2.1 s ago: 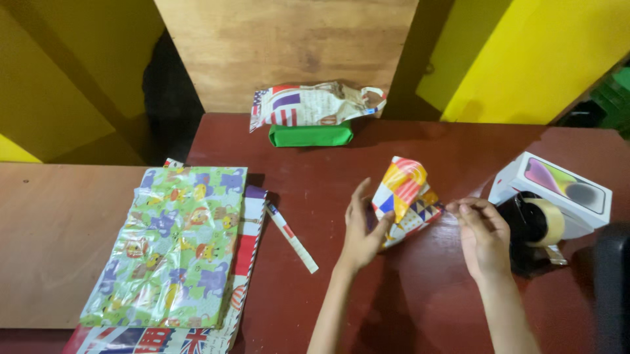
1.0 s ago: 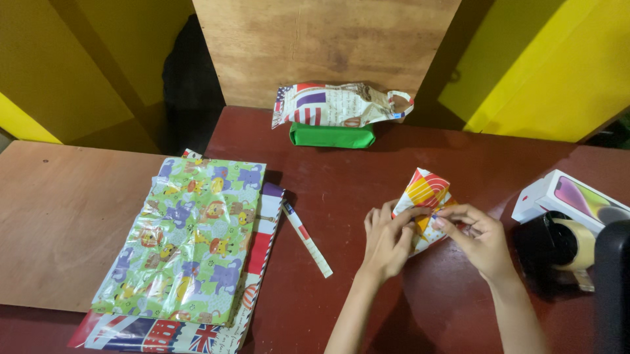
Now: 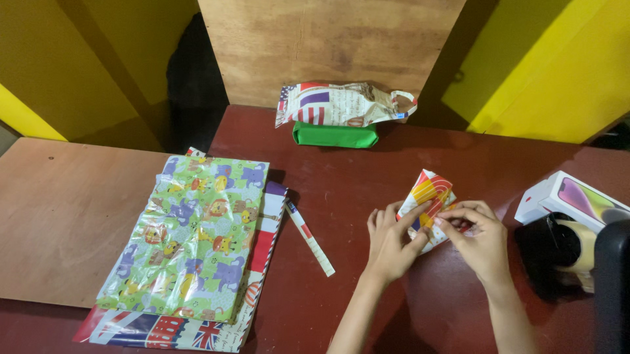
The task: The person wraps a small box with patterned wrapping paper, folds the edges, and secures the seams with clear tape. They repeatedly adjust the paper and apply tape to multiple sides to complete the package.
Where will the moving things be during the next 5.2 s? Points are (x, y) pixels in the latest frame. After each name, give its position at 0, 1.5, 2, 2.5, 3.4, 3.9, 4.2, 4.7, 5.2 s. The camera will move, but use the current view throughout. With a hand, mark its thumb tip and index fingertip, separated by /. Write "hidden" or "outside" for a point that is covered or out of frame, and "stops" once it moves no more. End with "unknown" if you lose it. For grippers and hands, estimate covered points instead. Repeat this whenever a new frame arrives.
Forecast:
small box wrapped in orange geometric paper: (427, 210) (440, 222) (438, 232) (435, 234) (437, 237) (448, 236) (437, 221) (435, 221) (440, 230)
left hand: (428, 232)/(428, 203) (426, 234)/(420, 198) (428, 213)/(428, 204) (425, 219)/(427, 200) (415, 225)/(429, 208) (451, 258)/(448, 211) (456, 243)/(445, 213) (454, 240)/(449, 218) (464, 253)/(470, 248)
right hand: (440, 223)/(444, 213) (482, 214)/(482, 195) (451, 217)/(448, 207) (449, 220)/(448, 212) (461, 232)/(450, 218) (465, 229)/(456, 219) (478, 231)/(473, 219) (470, 227)/(462, 222) (487, 227)/(487, 211)

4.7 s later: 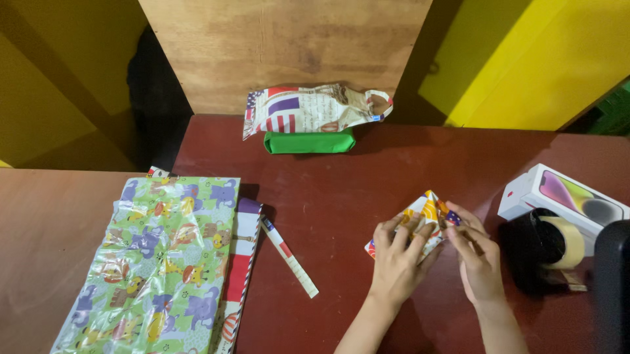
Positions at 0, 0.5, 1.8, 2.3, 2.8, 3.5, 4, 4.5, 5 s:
small box wrapped in orange geometric paper: (417, 228) (423, 236) (438, 234) (431, 229) (432, 229) (432, 227) (435, 227) (412, 226) (408, 227)
left hand: (437, 248)/(431, 226) (448, 260)/(454, 255) (440, 259)/(436, 248) (434, 256)/(436, 247) (431, 254)/(420, 212) (429, 251)/(420, 219) (421, 243)/(435, 220) (471, 236)/(471, 209) (558, 306)/(578, 241)
right hand: (454, 232)/(444, 226) (470, 231)/(470, 213) (464, 241)/(466, 205) (451, 243)/(462, 222) (446, 247)/(439, 235) (445, 241)/(440, 230) (562, 246)/(571, 227) (575, 274)/(563, 271) (555, 277)/(546, 277)

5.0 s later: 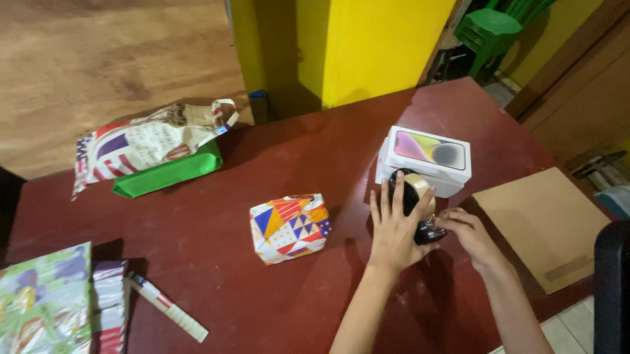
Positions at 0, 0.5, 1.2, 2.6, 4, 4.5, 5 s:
small box wrapped in orange geometric paper: (289, 228) (289, 228) (289, 228) (289, 228) (308, 220) (308, 220) (318, 223)
piece of clear tape: hidden (447, 240) (448, 254) (431, 250) (326, 189) (324, 204) (315, 193)
left hand: (436, 251)/(430, 189) (438, 247)/(441, 202) (433, 248)/(442, 238) (423, 251)/(417, 201) (305, 253)/(285, 221) (303, 247)/(304, 229) (296, 254)/(300, 237)
right hand: (441, 221)/(436, 223) (461, 237)/(456, 242) (456, 255)/(448, 255) (448, 241)/(439, 242) (320, 237)/(335, 178) (333, 227)/(328, 205) (328, 200)/(320, 186)

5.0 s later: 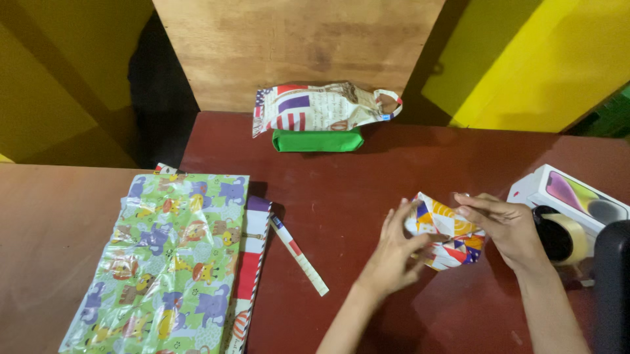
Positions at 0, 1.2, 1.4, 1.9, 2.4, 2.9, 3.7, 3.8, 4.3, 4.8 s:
small box wrapped in orange geometric paper: (443, 232) (457, 245) (456, 244) (450, 248) (452, 248) (447, 248) (451, 249) stops
piece of clear tape: (453, 204) (476, 216) (468, 217) (466, 219) (462, 220) (458, 227) stops
left hand: (426, 254)/(442, 239) (451, 228)/(443, 219) (451, 228)/(444, 219) (440, 230)/(432, 225) (446, 240)/(452, 226) (442, 236)/(425, 219) (445, 244)/(449, 225) (446, 244)/(450, 229) (448, 244)/(446, 234) (449, 248)/(446, 228)
right hand: (465, 214)/(460, 198) (498, 216)/(498, 189) (495, 213)/(493, 210) (489, 220)/(489, 209) (489, 220)/(482, 212) (479, 228)/(473, 223) (475, 227)/(471, 224) (473, 226)/(471, 223) (468, 228)/(468, 225) (464, 227)/(466, 225)

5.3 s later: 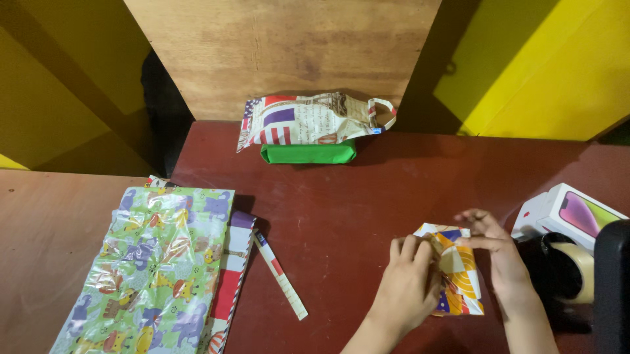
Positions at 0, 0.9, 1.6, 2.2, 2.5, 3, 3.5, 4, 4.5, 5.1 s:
small box wrapped in orange geometric paper: (449, 270) (447, 269) (445, 270) (445, 270) (445, 270) (439, 269) (447, 268) (444, 260) (444, 243) (454, 252)
left hand: (435, 271)/(435, 253) (429, 278)/(443, 233) (451, 286)/(438, 265) (443, 282)/(412, 236) (427, 283)/(425, 261) (422, 288)/(426, 260) (430, 303)/(418, 257) (453, 306)/(436, 254) (441, 277)/(417, 234) (547, 348)/(571, 313)
right hand: (464, 241)/(464, 216) (455, 238)/(450, 205) (452, 237)/(449, 207) (456, 229)/(457, 204) (453, 228)/(453, 204) (446, 268)/(444, 253) (479, 243)/(465, 215) (558, 268)/(570, 229) (629, 316)/outside (586, 297)/(575, 292)

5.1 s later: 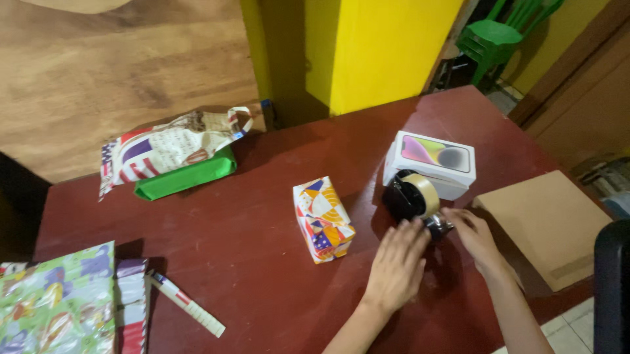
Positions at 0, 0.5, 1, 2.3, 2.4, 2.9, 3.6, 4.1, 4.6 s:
piece of clear tape: hidden hidden (457, 233) (454, 252) (451, 251) (447, 255) (455, 245) (448, 240) (444, 251)
left hand: (424, 265)/(425, 230) (437, 245)/(440, 192) (440, 236)/(446, 210) (435, 255)/(449, 244) (434, 260)/(450, 242) (426, 248)/(442, 232) (442, 261)/(449, 255) (443, 251)/(451, 231) (435, 248)/(443, 220)
right hand: (448, 214)/(443, 213) (443, 218)/(438, 215) (476, 239)/(468, 234) (465, 249)/(455, 241) (464, 253)/(458, 239) (456, 261)/(454, 247) (470, 247)/(466, 238) (452, 244)/(445, 241) (446, 251)/(442, 248)

